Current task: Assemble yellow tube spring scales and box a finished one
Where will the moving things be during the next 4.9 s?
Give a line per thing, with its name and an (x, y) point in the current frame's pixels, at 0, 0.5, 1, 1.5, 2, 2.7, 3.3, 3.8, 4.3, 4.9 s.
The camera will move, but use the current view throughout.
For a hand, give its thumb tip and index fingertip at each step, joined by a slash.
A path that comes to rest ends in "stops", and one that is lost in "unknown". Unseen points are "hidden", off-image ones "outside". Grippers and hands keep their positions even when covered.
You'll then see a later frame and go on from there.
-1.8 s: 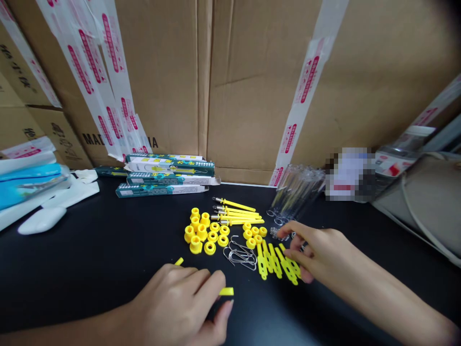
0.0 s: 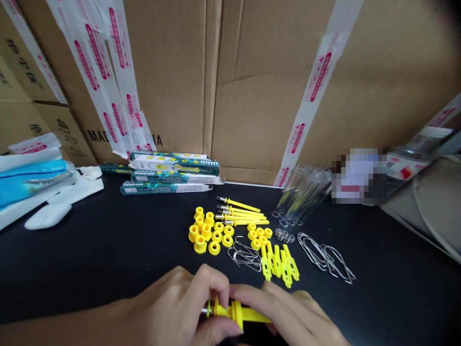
yellow rod with metal spring: (249, 314) (240, 309) (243, 327) (246, 344) (251, 338) (231, 283) (253, 267) (251, 281) (246, 295) (240, 318)
yellow ring cap: (236, 315) (290, 248) (242, 265) (248, 246) (243, 235) (240, 231) stops
flat yellow slotted piece: hidden hidden hidden hidden hidden hidden (211, 265) (214, 253) (213, 263) (222, 258)
left hand: (230, 326)/(222, 308) (185, 287)/(182, 326) (215, 326)/outside (212, 316)/outside (203, 325)/outside (234, 286)/(223, 278) (229, 272)/(223, 264) (223, 255)/(220, 263) (236, 266)/(219, 282) (232, 263)/(217, 246)

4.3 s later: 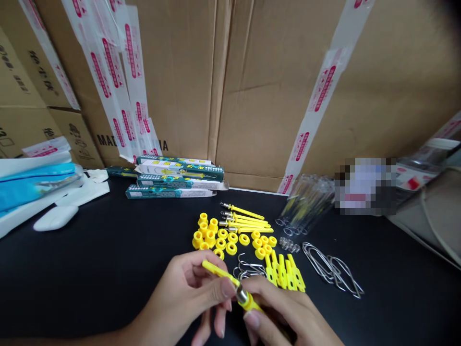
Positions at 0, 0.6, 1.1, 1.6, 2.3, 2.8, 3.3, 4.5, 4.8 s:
yellow rod with metal spring: (252, 307) (247, 330) outside (196, 338) (214, 287) (208, 295) (209, 297) (218, 295) (222, 295)
flat yellow slotted piece: (220, 272) (228, 266) (249, 299) (242, 333) (248, 278) (252, 288) (253, 298) (257, 294) (258, 296)
left hand: (244, 276)/(224, 291) (239, 273)/(222, 254) (255, 317)/(248, 281) (245, 286)/(231, 272) (245, 290)/(239, 278) (241, 297)/(236, 302) (249, 306)/(232, 306) (245, 296)/(244, 310) (245, 293)/(243, 307)
right hand: (240, 314)/(229, 311) outside/(241, 323) (253, 287)/(228, 270) unknown

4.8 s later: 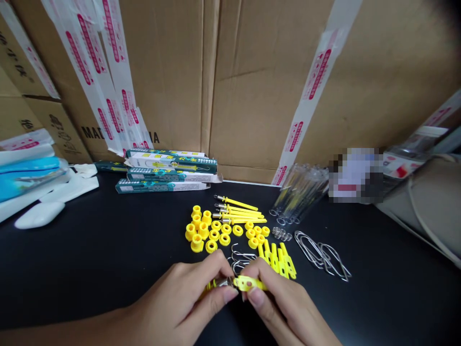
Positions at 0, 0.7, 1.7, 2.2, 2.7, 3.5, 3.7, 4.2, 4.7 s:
yellow rod with metal spring: (213, 284) (220, 285) (230, 290) hidden hidden (207, 277) (187, 325) (206, 303) (231, 302)
flat yellow slotted piece: (249, 284) (247, 291) (241, 289) (240, 288) (239, 286) (256, 249) (286, 228) (287, 249) (286, 257)
left hand: (236, 281)/(234, 295) (235, 284)/(236, 298) (242, 296)/(234, 312) (246, 297)/(228, 328) (235, 264)/(213, 310) (216, 249)/(213, 284) (224, 261)/(220, 290) (226, 257)/(219, 268) (226, 270)/(211, 269)
right hand: (246, 284)/(242, 307) (240, 294)/(236, 317) (241, 297)/(240, 328) unknown

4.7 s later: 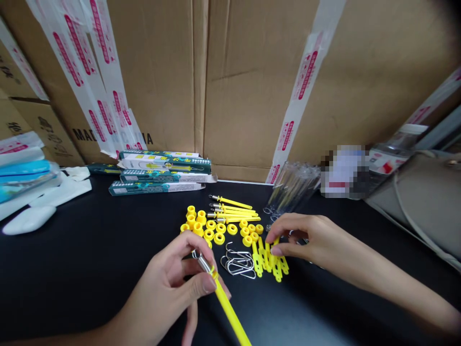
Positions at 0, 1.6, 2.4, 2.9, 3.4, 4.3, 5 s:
yellow rod with metal spring: (223, 300) hidden (239, 219) stops
flat yellow slotted piece: (279, 254) (283, 263) hidden hidden hidden hidden hidden
stack of teal and white boxes: (164, 173) (164, 173) (175, 174) (191, 174) (206, 175) stops
long teal and white box: (103, 168) (103, 168) (103, 168) (119, 169) (149, 171) (119, 172) (103, 171)
left hand: (219, 268)/(205, 268) (141, 184)/(131, 182) (162, 186)/(142, 151) (172, 190)/(158, 154) (165, 184)/(152, 156) (122, 174)/(120, 162) (131, 178)/(132, 168)

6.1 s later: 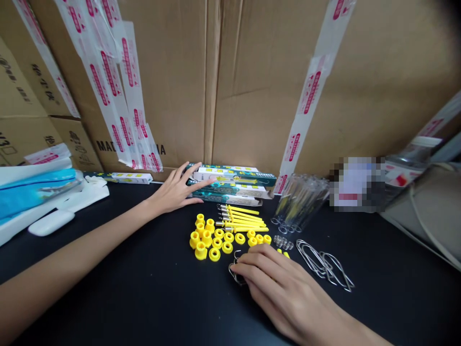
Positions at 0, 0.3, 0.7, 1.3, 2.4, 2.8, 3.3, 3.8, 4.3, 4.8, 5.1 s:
long teal and white box: hidden hidden (232, 174) (233, 174) (232, 173) (228, 175) (227, 174) (226, 173) (226, 175) (230, 174) (228, 185)
left hand: (201, 199)/(213, 178) (204, 197)/(216, 173) (206, 198)/(226, 189) (208, 198)/(229, 193) (203, 188)/(208, 171) (200, 185)/(201, 170) (200, 182)/(200, 173) (199, 181)/(199, 171) (201, 184)/(207, 169) (199, 181)/(205, 176) (200, 192)/(200, 188)

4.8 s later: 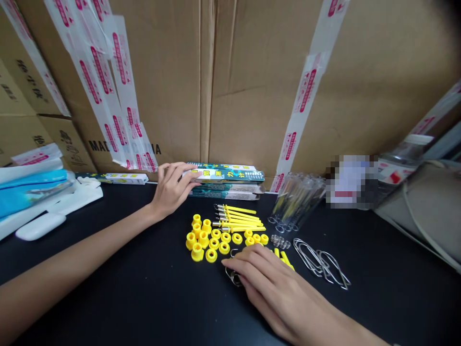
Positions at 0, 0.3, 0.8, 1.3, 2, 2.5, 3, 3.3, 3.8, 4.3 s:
stack of teal and white boxes: (225, 187) (223, 176) (224, 180) (223, 179) (227, 180) (231, 180) (231, 181) (230, 180) stops
long teal and white box: (227, 174) (224, 185) (221, 198) (221, 200) (226, 199) (229, 200) (230, 200) (229, 199) stops
left hand: (196, 181)/(202, 176) (196, 193)/(196, 189) (197, 201)/(198, 194) (201, 207)/(200, 170) (207, 203)/(202, 168) (209, 203)/(204, 171) (207, 197)/(203, 169) (207, 197)/(202, 171) (206, 197)/(201, 171) (203, 195)/(197, 173)

